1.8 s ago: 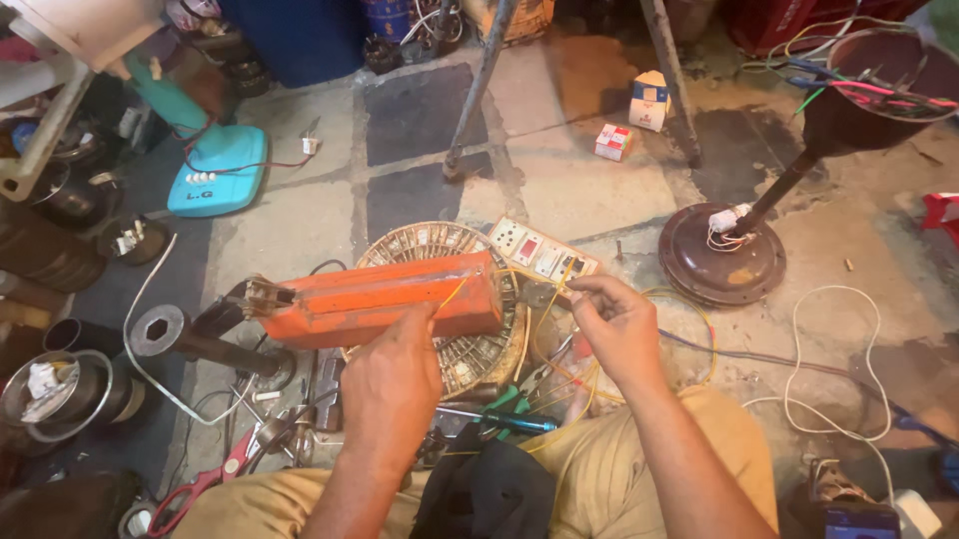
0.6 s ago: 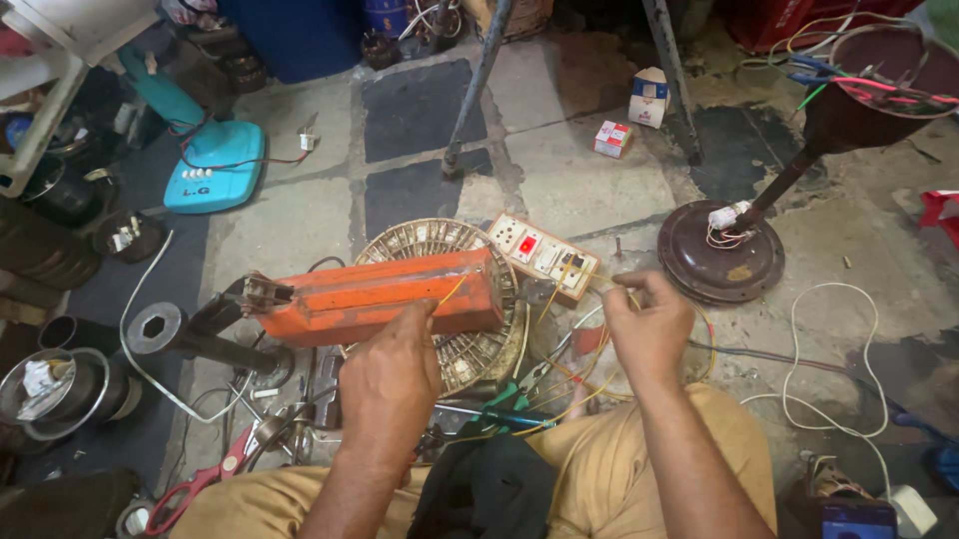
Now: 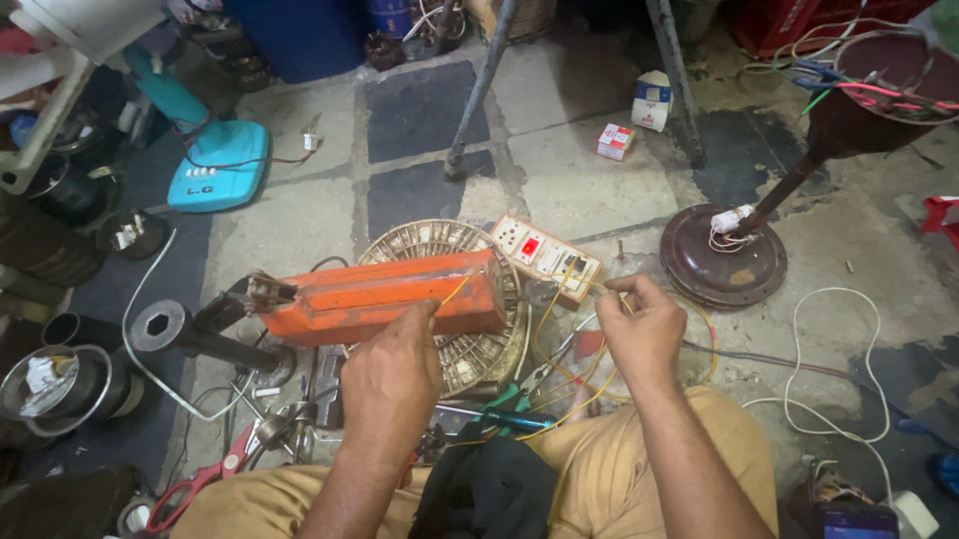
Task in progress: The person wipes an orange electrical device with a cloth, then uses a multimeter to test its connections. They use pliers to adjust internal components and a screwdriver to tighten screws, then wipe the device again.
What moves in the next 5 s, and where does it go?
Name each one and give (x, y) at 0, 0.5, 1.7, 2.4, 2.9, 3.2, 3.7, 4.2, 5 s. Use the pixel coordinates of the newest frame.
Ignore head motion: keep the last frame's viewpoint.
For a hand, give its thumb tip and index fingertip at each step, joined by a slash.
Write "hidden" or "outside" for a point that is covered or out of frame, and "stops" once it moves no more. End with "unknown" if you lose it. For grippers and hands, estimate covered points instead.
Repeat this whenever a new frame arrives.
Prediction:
right hand: (611, 296)/(612, 288) (614, 295)/(614, 294) (617, 294)/(616, 289) (613, 296)/(613, 290) (596, 300)/(590, 286) (594, 299)/(591, 288) (612, 295)/(612, 287) (615, 296)/(615, 294) (623, 291)/(625, 287)

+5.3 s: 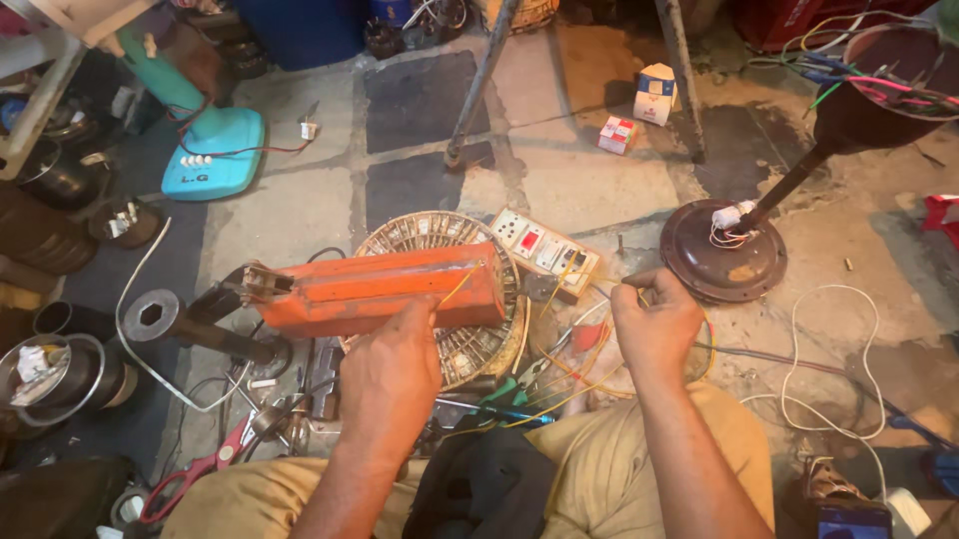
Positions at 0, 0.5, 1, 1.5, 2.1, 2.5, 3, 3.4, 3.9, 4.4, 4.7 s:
yellow test wire: (447, 293) (449, 294) (450, 295) (451, 295) (523, 317) (529, 302) (528, 301) (518, 309) (494, 319) (499, 326) (390, 327)
yellow test wire: (626, 292) (625, 295) (620, 296) (617, 293) (614, 294) (610, 294) (608, 296) (609, 285) (598, 317) (504, 333) (392, 327)
left hand: (431, 323)/(430, 303) (430, 322)/(429, 306) (427, 324)/(427, 306) (427, 321)/(430, 304) (490, 353)/(499, 336) (503, 338)/(506, 326) (502, 338)/(505, 324) (512, 323)/(514, 324) (486, 358)/(492, 356) (500, 357)/(499, 352) (394, 365)/(396, 362)
right hand: (627, 286)/(628, 284) (620, 289)/(620, 287) (616, 290)/(615, 289) (613, 292)/(612, 285) (614, 292)/(613, 293) (613, 293)/(613, 295) (612, 295)/(613, 298) (610, 303)/(620, 291) (605, 330)/(618, 317) (515, 382)/(526, 362) (544, 323)/(544, 311)

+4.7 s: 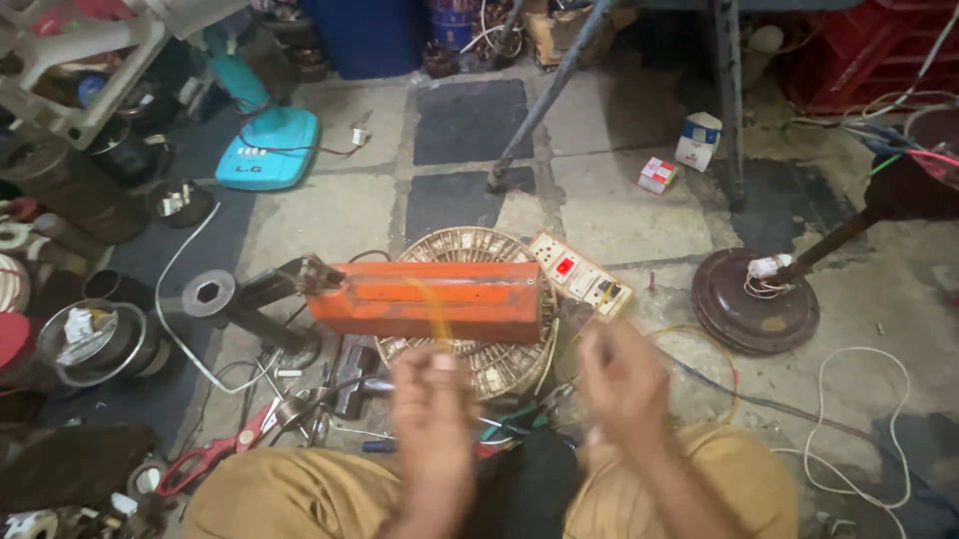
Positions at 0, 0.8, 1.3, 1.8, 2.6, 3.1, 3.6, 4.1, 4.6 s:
orange metal device: (426, 301) (426, 301) (440, 291) (434, 296) (416, 304) (415, 303) (416, 301) (416, 298) (405, 302)
yellow test wire: (441, 326) (230, 364) hidden hidden hidden hidden (343, 381) stops
yellow test wire: (445, 326) (239, 360) hidden hidden hidden hidden hidden hidden hidden
black plug: (608, 289) (654, 296) (659, 306) stops
left hand: (444, 363)/(444, 361) (257, 388)/(228, 376) (449, 322)/(458, 251) (450, 333)/(469, 246) (427, 346)/(443, 262) (425, 345)/(441, 264) stops
right hand: (589, 341)/(590, 330) (647, 312)/(661, 297) (590, 313)/(596, 304) (455, 459)/(445, 448) (464, 433)/(453, 400) (457, 419)/(461, 412) (520, 315)/(521, 300) (513, 309)/(514, 295) (504, 314)/(510, 307)

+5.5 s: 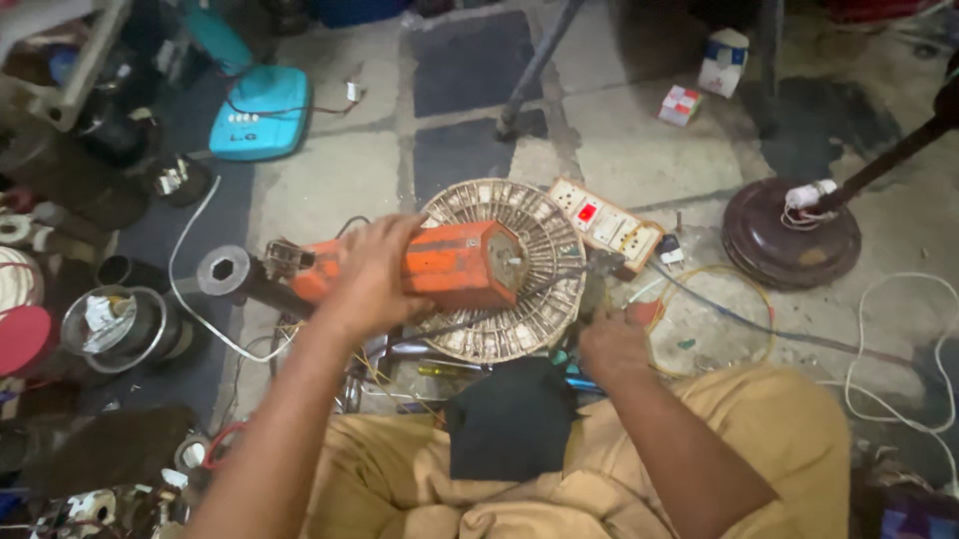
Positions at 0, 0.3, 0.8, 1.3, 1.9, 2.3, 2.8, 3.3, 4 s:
orange metal device: (408, 268) (407, 268) (407, 268) (407, 268) (410, 254) stops
green-handled pliers: (569, 353) (578, 350) (639, 331) (738, 355) (681, 360) (620, 264) (611, 263) (612, 277) (615, 260)
black cloth: (509, 424) (509, 424) (497, 419) (515, 396) stops
left hand: (428, 310)/(422, 211) (458, 315)/(414, 248) (596, 409)/(579, 357) (494, 311)/(440, 247) (410, 206)/(415, 219) stops
right hand: (594, 347)/(594, 339) (609, 337)/(609, 328) (679, 325)/(673, 305) (813, 263)/(779, 277) (678, 361)/(679, 342) (676, 291)/(638, 255) (648, 286)/(622, 252) (658, 313)/(630, 286) (664, 290)/(631, 256)

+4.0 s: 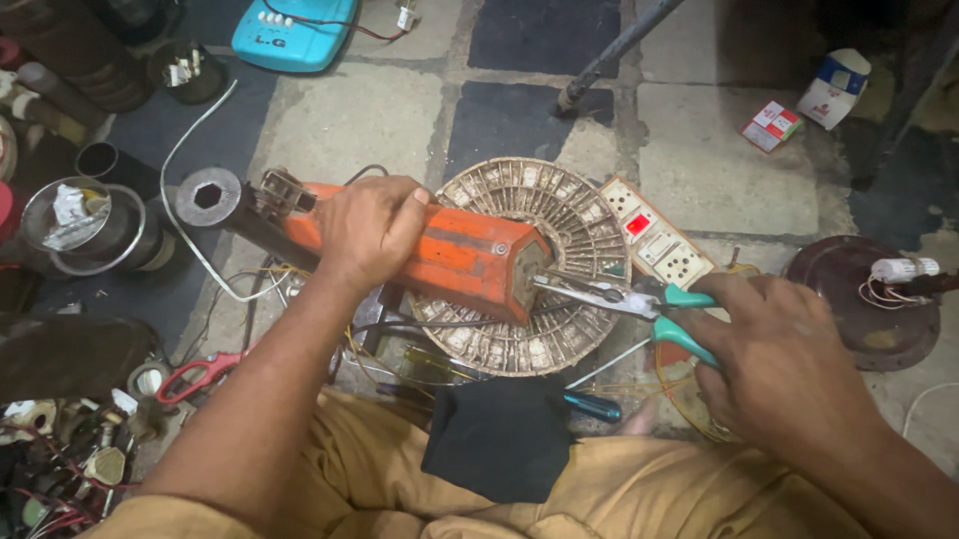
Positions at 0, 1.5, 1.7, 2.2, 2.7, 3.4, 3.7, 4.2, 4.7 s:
green-handled pliers: (647, 307) (644, 309) (643, 314) (646, 306) (647, 301) (643, 312) (635, 334) (638, 318) (633, 325)
left hand: (423, 194)/(424, 203) (422, 197)/(426, 203) (423, 197)/(425, 204) (552, 355)/(555, 356) (557, 333)/(557, 306) (548, 282)/(559, 267) (543, 274)/(561, 262) stops
right hand: (704, 366)/(674, 316) (699, 369)/(674, 316) (695, 376)/(669, 327) (699, 368)/(669, 310) (701, 362)/(673, 309) (685, 366)/(658, 314) (674, 393)/(649, 360) (683, 381)/(653, 331) (671, 386)/(648, 336)

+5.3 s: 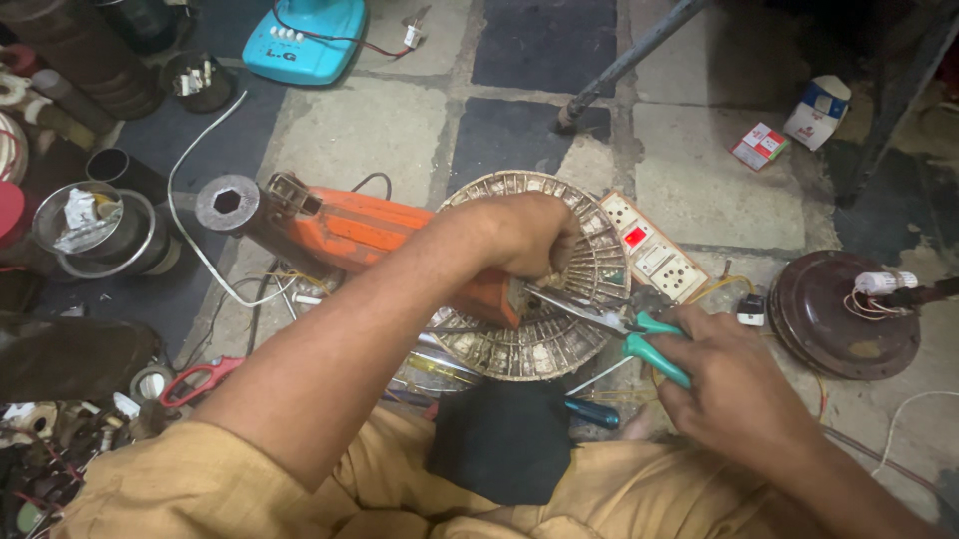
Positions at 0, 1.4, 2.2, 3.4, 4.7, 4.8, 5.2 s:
right hand: (665, 385)/(639, 340) (661, 386)/(630, 337) (646, 397)/(621, 372) (656, 392)/(627, 345) (653, 394)/(623, 359) (656, 391)/(627, 348) (655, 388)/(625, 340)

